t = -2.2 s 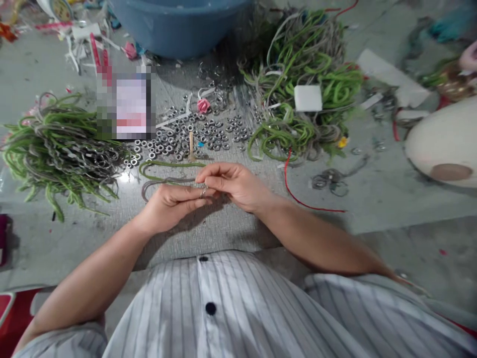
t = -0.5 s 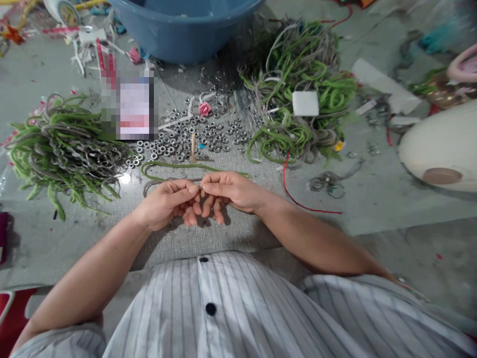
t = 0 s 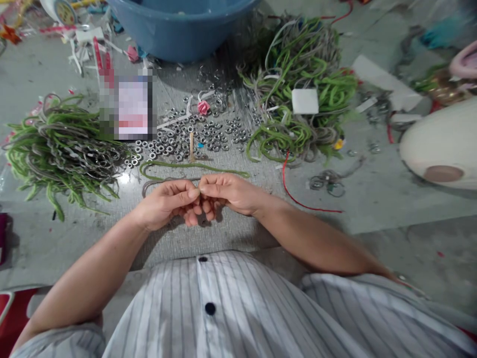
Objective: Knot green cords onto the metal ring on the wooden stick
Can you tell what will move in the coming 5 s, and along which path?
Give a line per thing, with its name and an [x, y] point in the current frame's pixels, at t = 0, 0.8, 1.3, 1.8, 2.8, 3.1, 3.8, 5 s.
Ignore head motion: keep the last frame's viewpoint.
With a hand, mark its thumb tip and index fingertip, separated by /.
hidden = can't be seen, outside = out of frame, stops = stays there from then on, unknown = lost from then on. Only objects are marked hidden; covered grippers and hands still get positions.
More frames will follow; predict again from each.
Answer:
small metal ring: [200, 191] [196, 185] [196, 187] [195, 188] [196, 183] [198, 178] [197, 189] [197, 182]
left hand: [203, 193]/[195, 204] [193, 184]/[198, 191] [194, 189]/[190, 194] [189, 187]/[185, 188] [190, 184]/[190, 180] [197, 182]/[194, 185] [189, 193]/[185, 196] [192, 188]/[189, 185]
right hand: [195, 191]/[202, 200] [197, 188]/[200, 189] [202, 188]/[202, 192] [202, 186]/[201, 190] [200, 186]/[202, 191] [200, 181]/[204, 186] [196, 191]/[196, 191] [201, 182]/[205, 186]

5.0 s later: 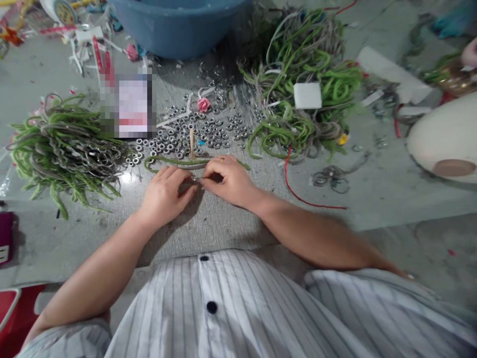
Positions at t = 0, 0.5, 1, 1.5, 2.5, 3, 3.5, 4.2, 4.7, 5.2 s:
small metal ring: [198, 180] [195, 179] [196, 184] [197, 182] [196, 180] [196, 179] [198, 184] [198, 187] stops
gray cord: [192, 168] [192, 168] [192, 168] [192, 168] [192, 168] [189, 174] [193, 179] stops
left hand: [193, 185]/[191, 183] [192, 182]/[189, 189] [191, 186]/[188, 189] [191, 183]/[187, 187] [191, 180]/[189, 179] [196, 178]/[190, 182] [198, 185]/[194, 196] [202, 187]/[196, 204] [201, 198]/[193, 208] [203, 195]/[192, 205]
right hand: [202, 179]/[206, 183] [197, 182]/[195, 173] [199, 184]/[202, 186] [202, 180]/[205, 184] [200, 182]/[207, 186] [195, 188]/[205, 187] [199, 188]/[202, 191] [198, 193]/[201, 198] [200, 195]/[208, 200] [198, 193]/[208, 199]

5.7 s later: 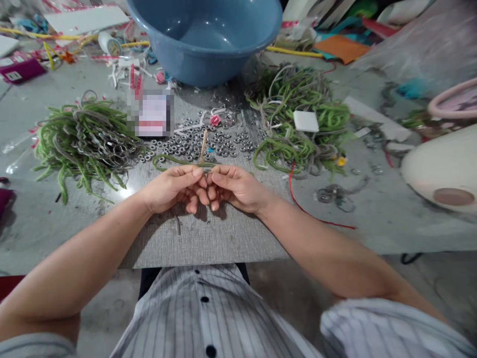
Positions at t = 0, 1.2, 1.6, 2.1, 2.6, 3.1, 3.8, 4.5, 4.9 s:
small metal ring: [206, 174] [207, 177] [208, 178] [209, 175] [209, 180] [209, 184] [208, 185] [208, 186] [210, 181]
left hand: [207, 172]/[202, 187] [208, 174]/[200, 182] [207, 177]/[202, 186] [207, 178]/[204, 187] [209, 181]/[204, 195] [213, 182]/[201, 200] [213, 185]/[198, 199] [211, 184]/[197, 197] [214, 176]/[205, 193]
right hand: [212, 176]/[208, 185] [213, 175]/[208, 184] [210, 175]/[209, 185] [214, 172]/[214, 187] [215, 176]/[216, 196] [208, 182]/[214, 198] [205, 184]/[213, 200] [206, 185]/[213, 200] [208, 182]/[213, 191]

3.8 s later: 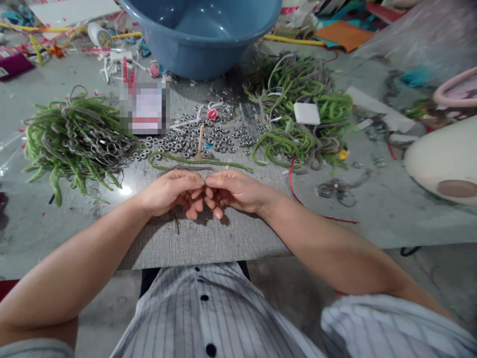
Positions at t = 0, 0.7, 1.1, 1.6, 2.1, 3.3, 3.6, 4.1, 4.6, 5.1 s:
small metal ring: [205, 183] [205, 184] [207, 179] [203, 173] [206, 177] [205, 182] stops
left hand: [209, 183]/[194, 198] [208, 182]/[194, 196] [210, 174]/[202, 191] [205, 172]/[201, 189] [214, 182]/[208, 195] [211, 177]/[193, 196] [212, 179]/[198, 197] [210, 173]/[197, 194] [212, 176]/[204, 196] [214, 177]/[198, 195]
right hand: [202, 182]/[210, 199] [203, 183]/[211, 199] [204, 180]/[210, 190] [203, 173]/[206, 180] [205, 177]/[204, 179] [203, 183]/[206, 183] [205, 177]/[211, 189] [205, 177]/[216, 188] [203, 176]/[213, 194] [204, 179]/[219, 189]

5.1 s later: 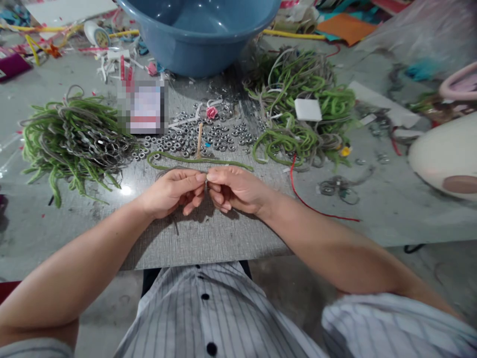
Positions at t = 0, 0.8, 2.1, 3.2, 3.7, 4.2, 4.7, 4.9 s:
small metal ring: [206, 181] [204, 174] [205, 178] [202, 173] [204, 179] [207, 174] [181, 154] [175, 149]
left hand: [213, 176]/[197, 195] [206, 166]/[202, 181] [207, 171]/[196, 191] [199, 165]/[190, 185] [206, 170]/[190, 192] [211, 175]/[205, 175] [187, 149]/[176, 161] [177, 143]/[170, 155]
right hand: [203, 179]/[218, 189] [209, 162]/[211, 180] [208, 168]/[214, 189] [208, 171]/[208, 179] [206, 174]/[213, 189] [217, 163]/[213, 176] [213, 158]/[212, 162] [204, 169]/[199, 170]

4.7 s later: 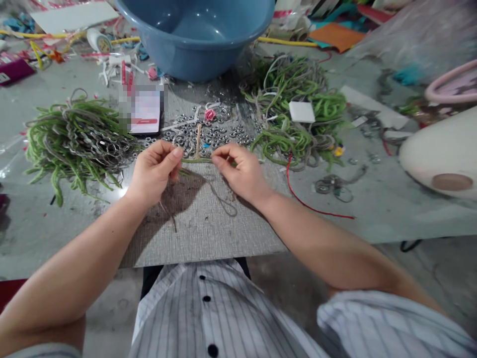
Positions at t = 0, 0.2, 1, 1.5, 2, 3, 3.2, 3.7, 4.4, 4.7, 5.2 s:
small metal ring: [181, 153] [175, 148] [192, 165] [179, 154] [163, 138] [136, 124] [135, 123] [158, 135] [199, 165] [199, 164] [202, 168]
green cord: [195, 160] [193, 160] [195, 154] [196, 158] [193, 161] [188, 151] [188, 151] [189, 166] [210, 171] [200, 171] [205, 174]
left hand: [187, 148]/[176, 160] [177, 143]/[171, 155] [196, 166]/[189, 170] [184, 154]/[176, 162] [171, 144]/[163, 146] [144, 120]/[138, 130] [145, 124]/[134, 128] [164, 134]/[151, 141] [206, 164]/[192, 168] [203, 163]/[191, 168] [207, 172]/[197, 168]
right hand: [212, 157]/[211, 162] [204, 169]/[199, 170] [204, 171]/[190, 157] [201, 174]/[191, 155] [204, 162]/[206, 171] [212, 150]/[215, 156] [212, 151]/[215, 157] [209, 157]/[205, 153] [196, 173]/[196, 173] [198, 167]/[202, 168] [203, 166]/[205, 169]

